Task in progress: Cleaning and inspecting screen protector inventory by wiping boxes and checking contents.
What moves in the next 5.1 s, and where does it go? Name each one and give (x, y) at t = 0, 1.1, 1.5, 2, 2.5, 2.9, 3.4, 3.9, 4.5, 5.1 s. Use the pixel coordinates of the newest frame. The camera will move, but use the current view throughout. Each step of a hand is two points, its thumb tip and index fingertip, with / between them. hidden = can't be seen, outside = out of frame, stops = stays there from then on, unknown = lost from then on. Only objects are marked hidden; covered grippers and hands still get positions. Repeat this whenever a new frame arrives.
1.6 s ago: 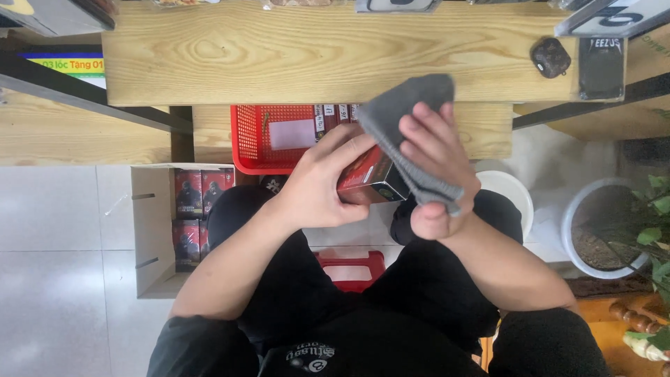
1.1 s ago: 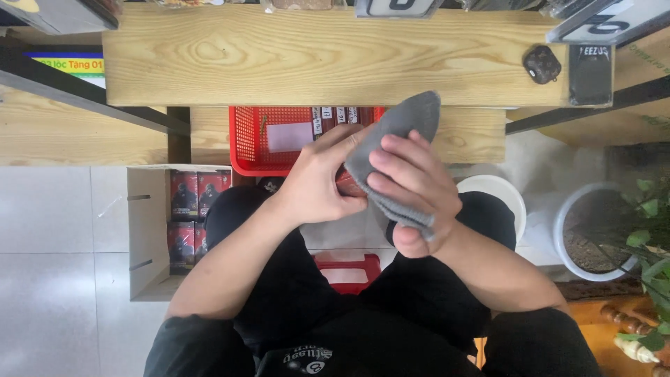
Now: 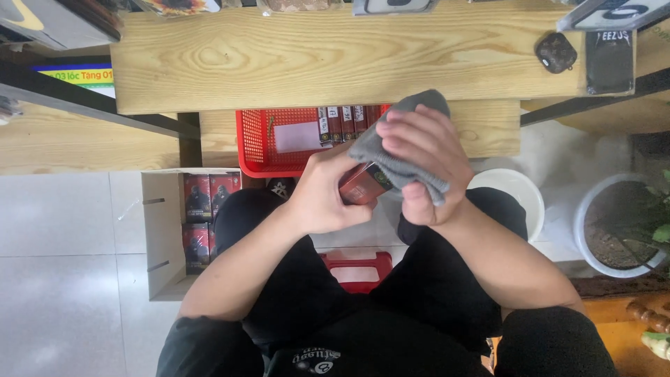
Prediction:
red and black screen protector box: (366, 178) (362, 179) (371, 139) (375, 160) (369, 171) (379, 171) (310, 120) (320, 125) (359, 176) (351, 81)
gray cleaning cloth: (403, 145) (393, 147) (429, 119) (411, 132) (406, 144) (421, 124) (508, 57) (484, 63) stops
left hand: (370, 202)/(382, 167) (372, 194)/(379, 150) (359, 177)/(364, 105) (363, 188)/(376, 123) (364, 192)/(378, 131) (358, 199)/(380, 138) (322, 153)/(312, 114) (331, 154)/(318, 137) (350, 197)/(364, 142) (358, 119)/(324, 36)
right hand: (412, 189)/(383, 143) (401, 209)/(377, 163) (456, 116)/(425, 88) (426, 170)/(402, 111) (414, 203)/(386, 140) (451, 132)/(401, 102) (572, 45)/(531, 25) (541, 44)/(513, 37) (417, 137)/(416, 89) (388, 91)/(386, 71)

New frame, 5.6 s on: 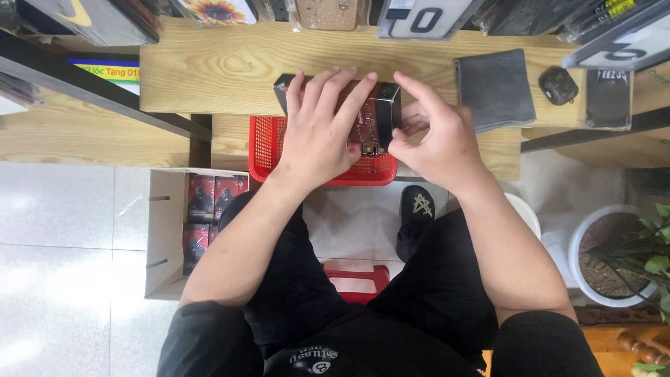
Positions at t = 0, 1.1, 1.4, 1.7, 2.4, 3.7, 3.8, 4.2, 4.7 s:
red and black screen protector box: (351, 113) (365, 116) (359, 117) (348, 104) (353, 112) (311, 67) (308, 82) stops
white paper sleeve: hidden hidden (356, 139) (353, 126) (389, 112) (385, 124) (380, 133) (358, 152) (344, 142)
left hand: (344, 138)/(369, 76) (356, 142)/(360, 110) (381, 150)/(324, 122) (369, 121)/(330, 100) (348, 134)/(382, 84) (352, 76)/(342, 68) (361, 103)/(375, 123) (336, 124)/(403, 140) (313, 122)/(390, 130)
right hand: (400, 133)/(394, 77) (388, 166)/(384, 155) (385, 206)/(382, 189) (393, 158)/(385, 139) (393, 125)/(394, 123) (426, 87)/(427, 90) (416, 92)/(417, 95) (402, 109)/(399, 97) (346, 183)/(349, 197)

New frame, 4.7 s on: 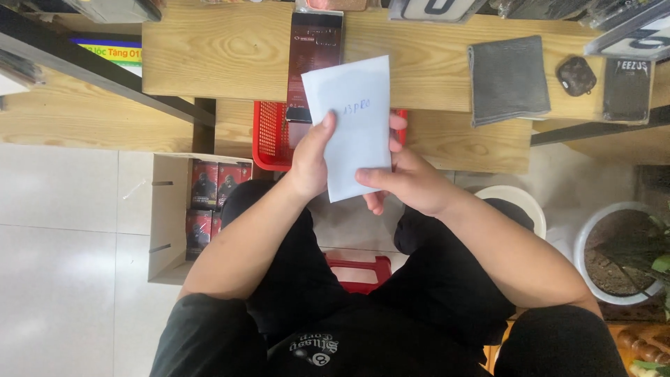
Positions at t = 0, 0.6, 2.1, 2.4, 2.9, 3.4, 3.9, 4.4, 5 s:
white paper sleeve: (352, 128) (362, 131) (402, 207) (405, 209) (407, 209) (411, 218) (403, 217) (388, 211) (353, 186)
black glass screen protector: hidden (364, 61) (424, 140) (433, 135) (441, 129) (484, 111) (450, 130) (398, 172) (373, 162)
left hand: (321, 106)/(400, 117) (339, 127)/(402, 135) (392, 179)/(446, 180) (397, 182)/(449, 179) (400, 183)/(449, 177) (410, 199)/(454, 203) (394, 169)/(454, 187) (370, 146)/(435, 162) (344, 139)/(401, 145)
right hand: (352, 171)/(355, 185) (361, 171)/(354, 162) (460, 148)/(402, 111) (471, 135)/(417, 106) (487, 106)/(435, 95) (575, 55)/(505, 44) (531, 58)/(464, 61) (433, 106)/(394, 113) (407, 156)/(393, 94)

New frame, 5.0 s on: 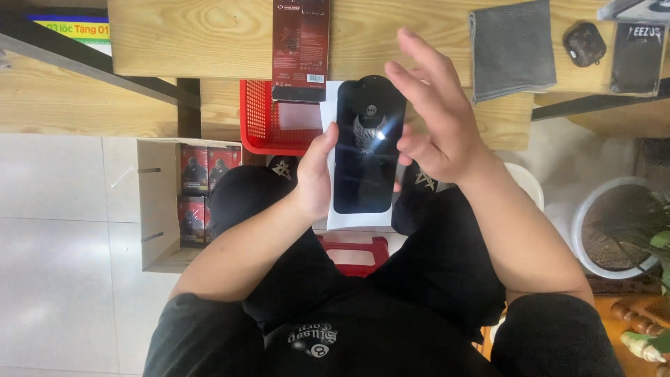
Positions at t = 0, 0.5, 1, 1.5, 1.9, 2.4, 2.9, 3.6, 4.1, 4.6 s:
white paper sleeve: (345, 173) (329, 161) (310, 151) (334, 162) (322, 165) (319, 165) (344, 179) (325, 165) (346, 177) (349, 170)
black glass screen protector: (367, 147) (347, 131) (321, 113) (361, 142) (335, 123) (335, 124) (367, 152) (339, 123) (369, 153) (370, 154)
left hand: (335, 122)/(398, 126) (307, 108)/(348, 101) (279, 89)/(345, 83) (331, 119)/(381, 118) (296, 97)/(354, 89) (289, 96)/(357, 91) (339, 124)/(386, 126) (295, 92)/(361, 91) (343, 124)/(370, 104) (349, 134)/(373, 110)
right hand: (404, 140)/(388, 68) (365, 187)/(336, 121) (350, 234)/(309, 181) (375, 156)/(360, 85) (339, 223)/(305, 163) (339, 229)/(301, 180) (394, 163)/(361, 100) (338, 230)/(297, 182) (381, 177)/(350, 110) (388, 157)/(369, 85)

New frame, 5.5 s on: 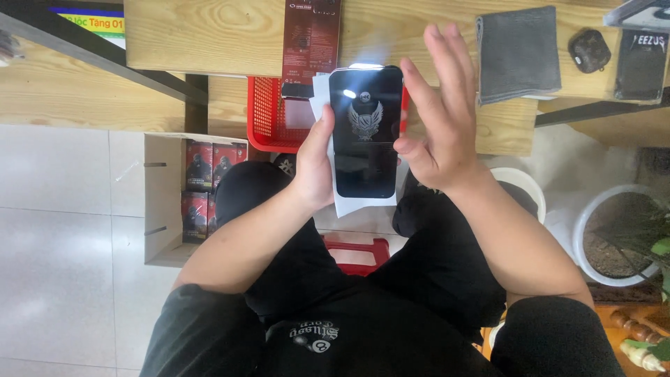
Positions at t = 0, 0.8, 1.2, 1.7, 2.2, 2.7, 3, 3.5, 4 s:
white paper sleeve: (351, 168) (316, 139) (313, 146) (324, 151) (328, 156) (328, 161) (324, 151) (345, 145) (366, 144)
black glass screen protector: (365, 131) (314, 91) (317, 94) (331, 103) (318, 102) (317, 103) (328, 103) (363, 129) (385, 148)
left hand: (329, 107)/(381, 102) (271, 67)/(332, 48) (271, 68)/(343, 50) (285, 78)/(294, 30) (266, 74)/(290, 30) (268, 73)/(297, 32) (278, 75)/(299, 32) (356, 118)/(359, 55) (407, 174)/(400, 87)
right hand: (399, 142)/(402, 64) (383, 203)/(357, 135) (377, 220)/(351, 161) (375, 232)/(345, 179) (389, 214)/(363, 156) (394, 210)/(370, 150) (388, 219)/(361, 162) (388, 212)/(353, 161) (417, 178)/(389, 126)

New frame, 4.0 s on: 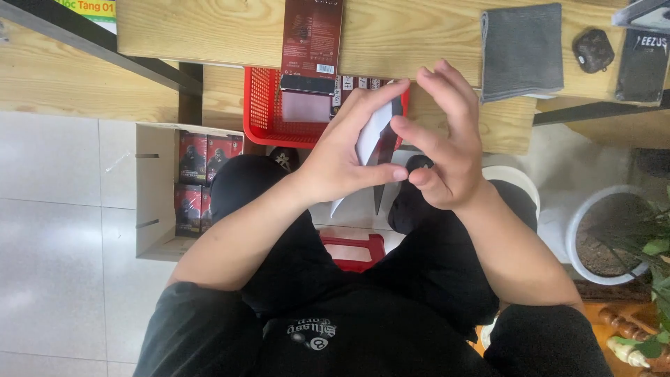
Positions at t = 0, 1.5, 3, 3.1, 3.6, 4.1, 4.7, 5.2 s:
white paper sleeve: (368, 141) (367, 129) (371, 115) (373, 115) (373, 123) (377, 121) (367, 166) (376, 167)
black glass screen protector: (387, 147) (451, 128) (486, 109) (482, 106) (470, 97) (466, 98) (418, 106) (395, 111)
left hand: (410, 174)/(405, 83) (364, 99)/(368, 95) (374, 111)/(374, 109) (379, 113)/(379, 109) (380, 120)/(382, 110) (382, 123)/(387, 112) (392, 130)/(389, 143) (386, 117)/(392, 126)
right hand: (421, 178)/(393, 123) (514, 102)/(437, 70) (562, 108)/(567, 39) (561, 99)/(551, 35) (545, 79)/(519, 40) (528, 87)/(521, 46) (453, 102)/(459, 55) (394, 138)/(403, 95)

